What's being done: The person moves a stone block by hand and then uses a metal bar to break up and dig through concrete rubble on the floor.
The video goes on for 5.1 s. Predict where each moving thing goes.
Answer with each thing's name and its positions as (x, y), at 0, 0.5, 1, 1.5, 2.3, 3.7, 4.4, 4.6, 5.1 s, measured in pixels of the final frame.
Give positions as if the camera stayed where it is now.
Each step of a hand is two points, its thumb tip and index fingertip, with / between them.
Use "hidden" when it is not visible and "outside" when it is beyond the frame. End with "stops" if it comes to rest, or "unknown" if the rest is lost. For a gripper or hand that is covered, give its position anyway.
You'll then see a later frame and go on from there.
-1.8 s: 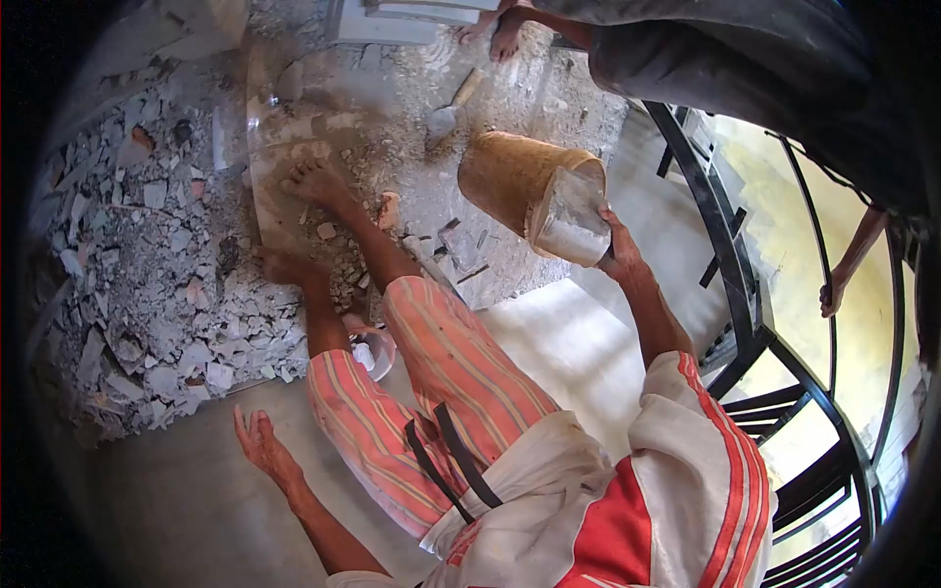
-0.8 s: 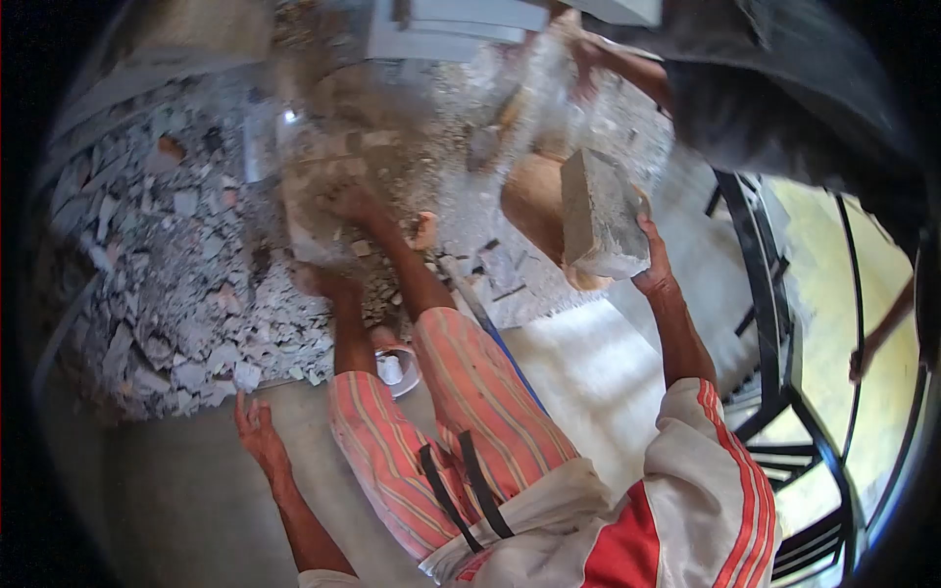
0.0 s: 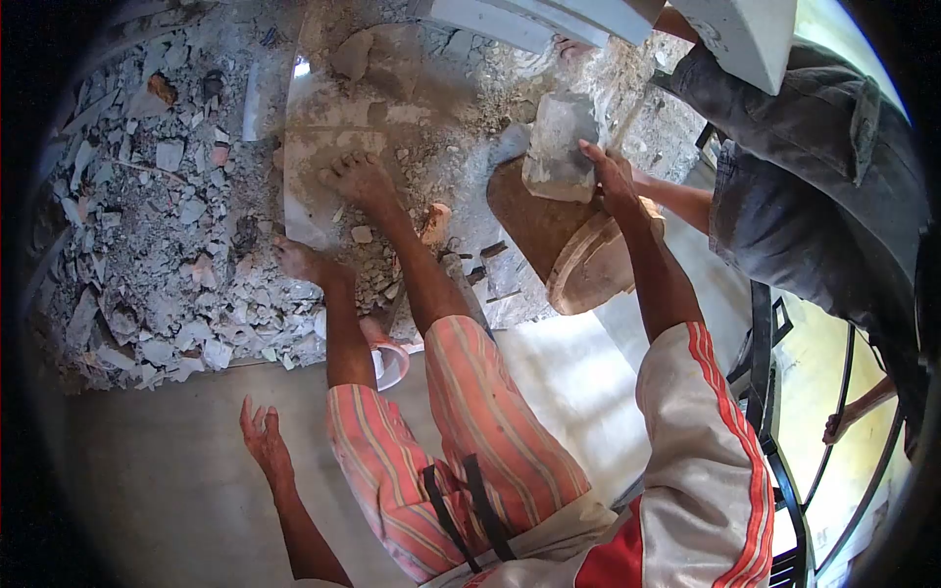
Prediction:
grey stone block: (562, 147) (519, 78) (530, 76) stops
hoe with blue handle: (470, 301) (470, 301) (470, 301) (470, 301) (470, 301) (493, 341) (519, 352) (509, 352) (445, 361)
left hand: (269, 412)/(249, 398) (263, 405)/(239, 393) (296, 410)/(278, 400) (284, 448)/(264, 432) (261, 478)/(236, 458) (293, 462)/(260, 440) (330, 451)/(302, 427) (374, 469)/(344, 443) (435, 486)/(418, 447)
right hand: (594, 151)/(587, 141) (531, 73)/(527, 83) (506, 114)/(512, 108) (497, 290)/(504, 278) (492, 389)/(493, 379) (481, 345)/(491, 341) (506, 356)/(522, 348) (493, 357)/(510, 344) (398, 343)/(409, 315)

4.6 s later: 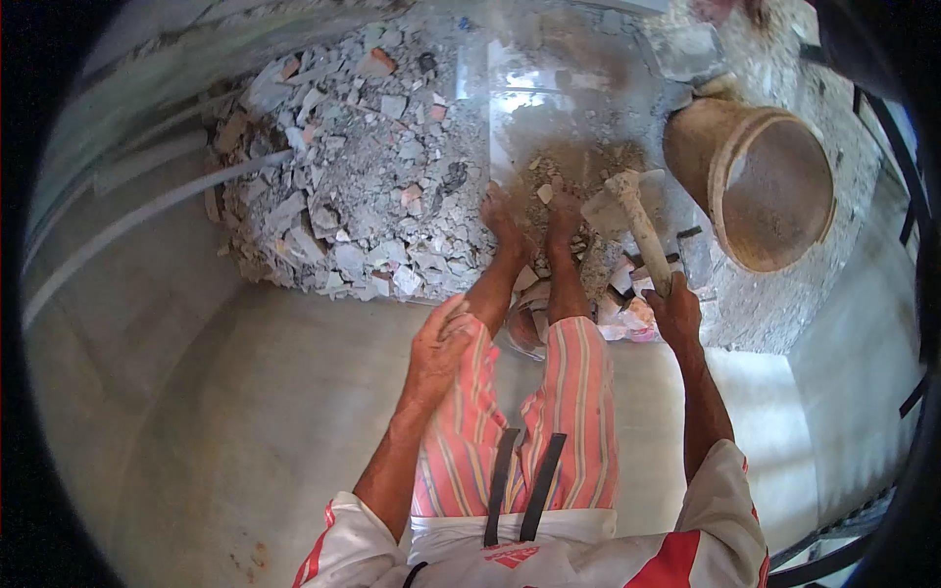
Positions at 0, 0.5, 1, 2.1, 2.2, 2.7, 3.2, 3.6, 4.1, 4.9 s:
hoe with blue handle: (666, 290) (567, 241) (418, 175) (424, 203) (418, 199) (405, 184) (399, 200) (428, 199) (426, 227) (412, 210)
left hand: (471, 330)/(458, 298) (523, 379)/(532, 343) (409, 370)/(450, 340) (461, 354)/(461, 348) (455, 357)/(457, 352) (455, 341)/(456, 337) (445, 354)/(445, 350) (460, 353)/(462, 349) (475, 375)/(473, 373) (461, 367)/(459, 365)
right hand: (648, 293)/(670, 285) (533, 199)/(553, 188) (393, 136)/(410, 138) (425, 161)/(438, 162) (426, 158)/(439, 160) (406, 143)/(416, 145) (396, 163)/(405, 162) (433, 160)/(445, 159) (405, 184)/(415, 184) (412, 173)/(419, 167)

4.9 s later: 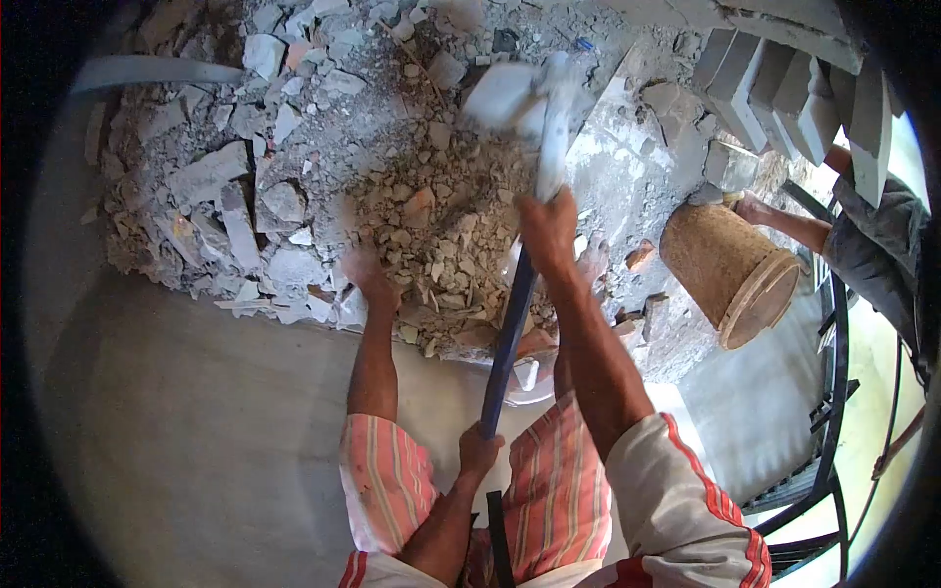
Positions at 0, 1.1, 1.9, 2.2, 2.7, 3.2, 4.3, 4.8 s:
hoe with blue handle: (529, 257) (503, 215) (519, 311) (514, 255) (517, 179) (540, 156) (488, 312) (539, 328)
left hand: (498, 440)/(491, 436) (488, 495)/(478, 486) (474, 559)/(452, 538) (486, 537)/(471, 517) (455, 443)/(448, 439) (489, 387)/(483, 380) outside/(488, 579) outside
right hand: (528, 199)/(537, 194) (487, 171)/(499, 174) (520, 268)/(524, 284) (502, 192)/(510, 197) (519, 118)/(522, 123) (537, 99)/(543, 110) (477, 253)/(483, 255) (505, 249)/(503, 255)

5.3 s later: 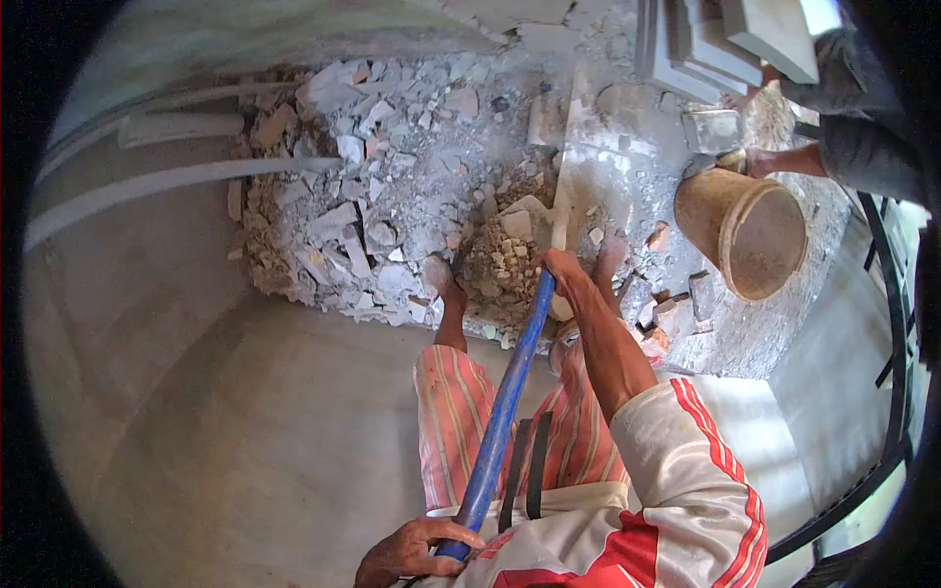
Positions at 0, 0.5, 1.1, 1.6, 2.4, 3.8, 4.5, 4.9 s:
hoe with blue handle: (545, 287) (682, 350) (861, 459) (763, 357) (599, 260) (463, 162) (485, 184) (447, 145)
left hand: (463, 571)/(477, 544) outside unknown
right hand: (537, 257)/(539, 263) (628, 275)/(632, 278) (824, 346)/(824, 353) (795, 313)/(792, 323) (569, 218)/(580, 214) (434, 130)/(446, 125) (438, 153)/(452, 139) (422, 117)/(432, 112)

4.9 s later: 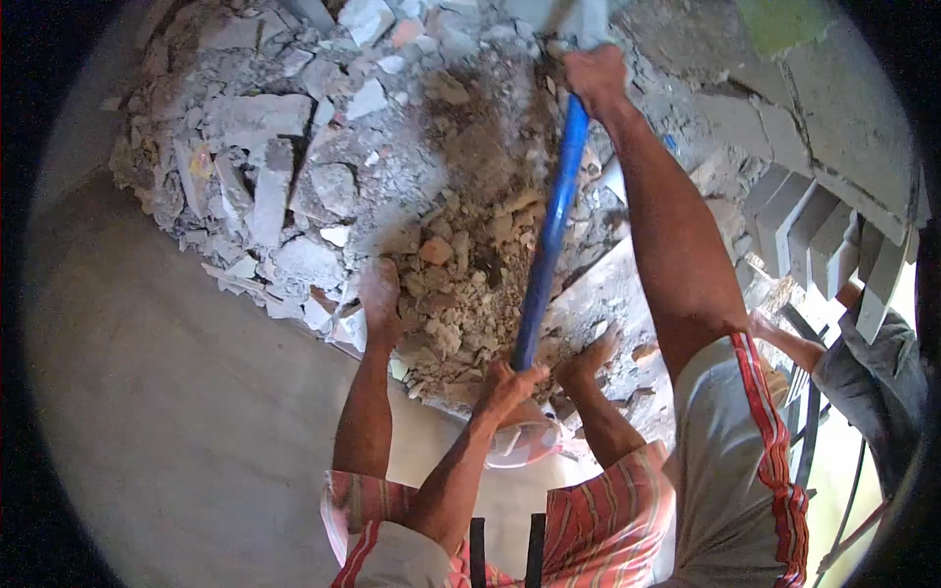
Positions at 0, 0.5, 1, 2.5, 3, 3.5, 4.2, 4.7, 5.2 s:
hoe with blue handle: (575, 129) (586, 144) (595, 200) (710, 506) (792, 577) hidden (747, 544) (732, 554) (713, 333)
left hand: (542, 371)/(529, 378) (565, 481)/(553, 476) (537, 547)/(512, 541) unknown
right hand: (566, 56)/(578, 63) (565, 80)/(578, 95) (575, 136)/(583, 147) (616, 387)/(612, 392) (741, 479)/(738, 475) (787, 533)/(784, 535) (768, 524)/(762, 525) (756, 504)/(751, 504) (759, 264)/(759, 274)

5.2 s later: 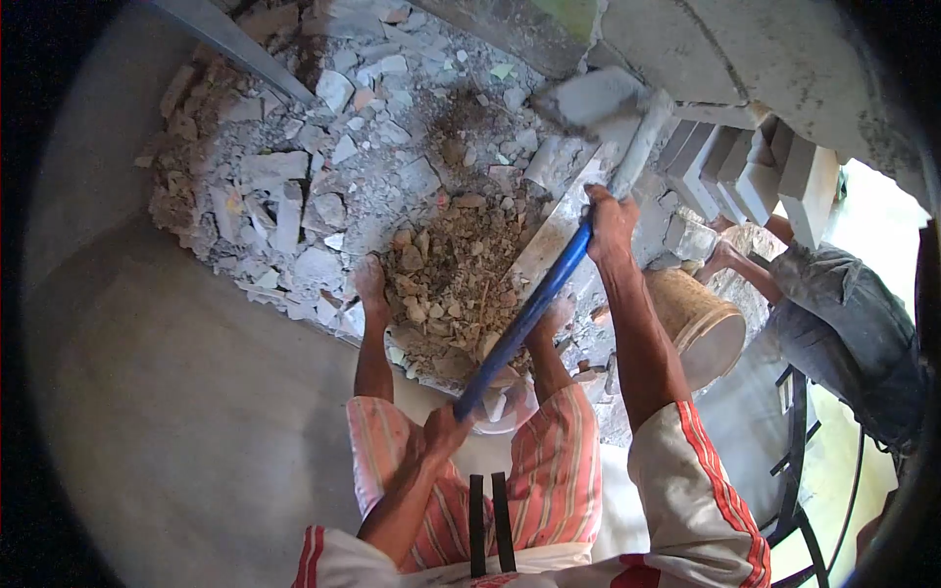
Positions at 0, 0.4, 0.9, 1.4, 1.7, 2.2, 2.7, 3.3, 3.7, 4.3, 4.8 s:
hoe with blue handle: (578, 247) (535, 198) (502, 250) (495, 195) (488, 251) (547, 203) (542, 245) (537, 206) (507, 267) (537, 210) (511, 207)
left hand: (470, 421)/(458, 413) (467, 334)/(462, 327) (454, 386)/(449, 386) (462, 329)/(460, 327) (456, 384)/(452, 382) (472, 332)/(467, 330) (461, 368)/(457, 365) (476, 361)/(467, 360) (448, 399)/(444, 397) (458, 349)/(449, 347) (492, 411)/(484, 406)
right hand: (591, 187)/(595, 195) (536, 145)/(541, 149) (498, 206)/(503, 204) (498, 143)/(506, 137) (487, 203)/(492, 200) (554, 168)/(555, 173) (543, 198)/(546, 200) (543, 161)/(542, 168) (514, 214)/(516, 214) (545, 171)/(546, 177) (508, 158)/(514, 167)

